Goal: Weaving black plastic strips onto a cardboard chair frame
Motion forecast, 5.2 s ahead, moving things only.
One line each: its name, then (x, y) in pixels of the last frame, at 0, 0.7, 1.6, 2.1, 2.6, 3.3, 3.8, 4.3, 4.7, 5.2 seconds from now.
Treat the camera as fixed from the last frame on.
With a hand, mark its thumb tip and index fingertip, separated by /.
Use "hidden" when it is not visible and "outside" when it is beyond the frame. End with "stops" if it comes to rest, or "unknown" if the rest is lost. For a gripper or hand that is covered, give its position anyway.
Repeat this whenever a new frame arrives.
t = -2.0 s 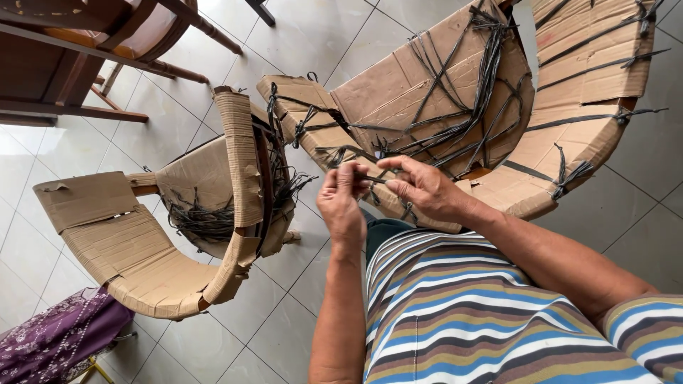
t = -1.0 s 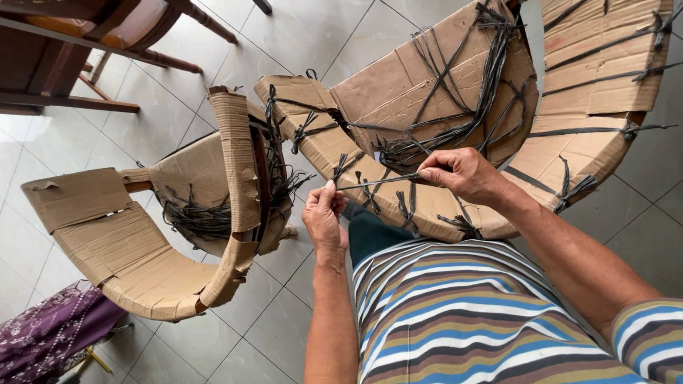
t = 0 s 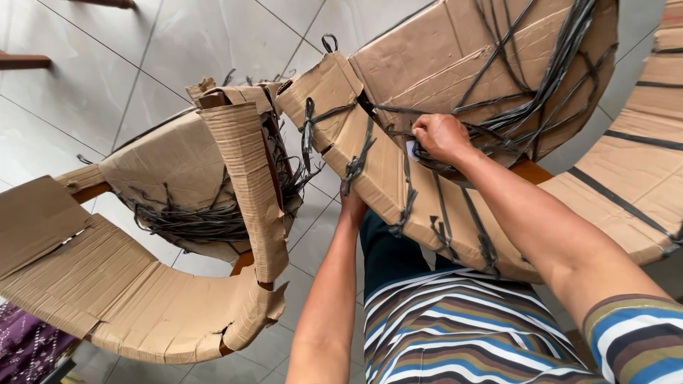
black plastic strip: (400, 132) (381, 118) (363, 178) (372, 205) (369, 221) (392, 207) (379, 223) (380, 217) (391, 212) (370, 213)
left hand: (361, 180)/(365, 180) (359, 173)/(362, 174) (345, 228)/(346, 245) (363, 228)/(361, 238) (359, 223)/(364, 216) (367, 199)/(377, 200) (386, 211)/(389, 217) (385, 210)/(394, 206) (368, 201)/(372, 208) (369, 205)/(371, 217)
right hand: (415, 129)/(413, 129) (391, 132)/(387, 138) (391, 199)/(392, 210) (372, 234)/(359, 224) (370, 227)/(365, 238) (422, 234)/(420, 216) (388, 240)/(378, 228) (404, 218)/(409, 222) (426, 207)/(420, 211) (378, 224)/(376, 205)

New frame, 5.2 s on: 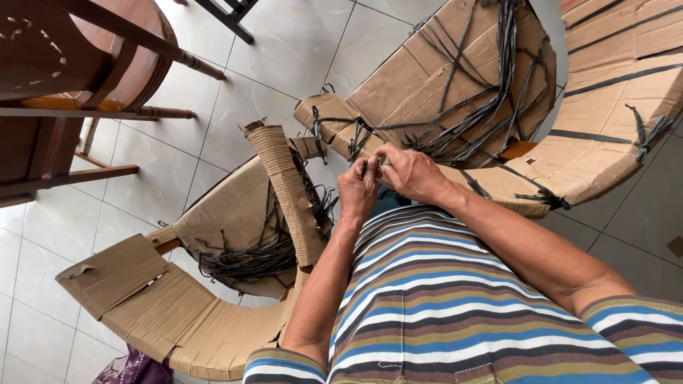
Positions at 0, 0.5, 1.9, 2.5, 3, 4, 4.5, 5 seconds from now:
black plastic strip: (377, 163) (375, 163) (378, 164) (384, 160) (391, 161) (374, 157) (370, 144) (368, 157)
left hand: (375, 157)/(379, 169) (368, 150)/(375, 160) (380, 172)/(378, 180) (374, 177)/(375, 185) (388, 164)/(387, 157) (376, 155)/(378, 159) (371, 159)/(366, 150) (377, 166)/(365, 149)
right hand: (384, 168)/(379, 155) (373, 164)/(371, 162) (379, 161)/(381, 168) (409, 144)/(410, 148) (403, 155)/(410, 162) (385, 158)/(377, 160) (379, 156)/(379, 156) (379, 157)/(373, 159)

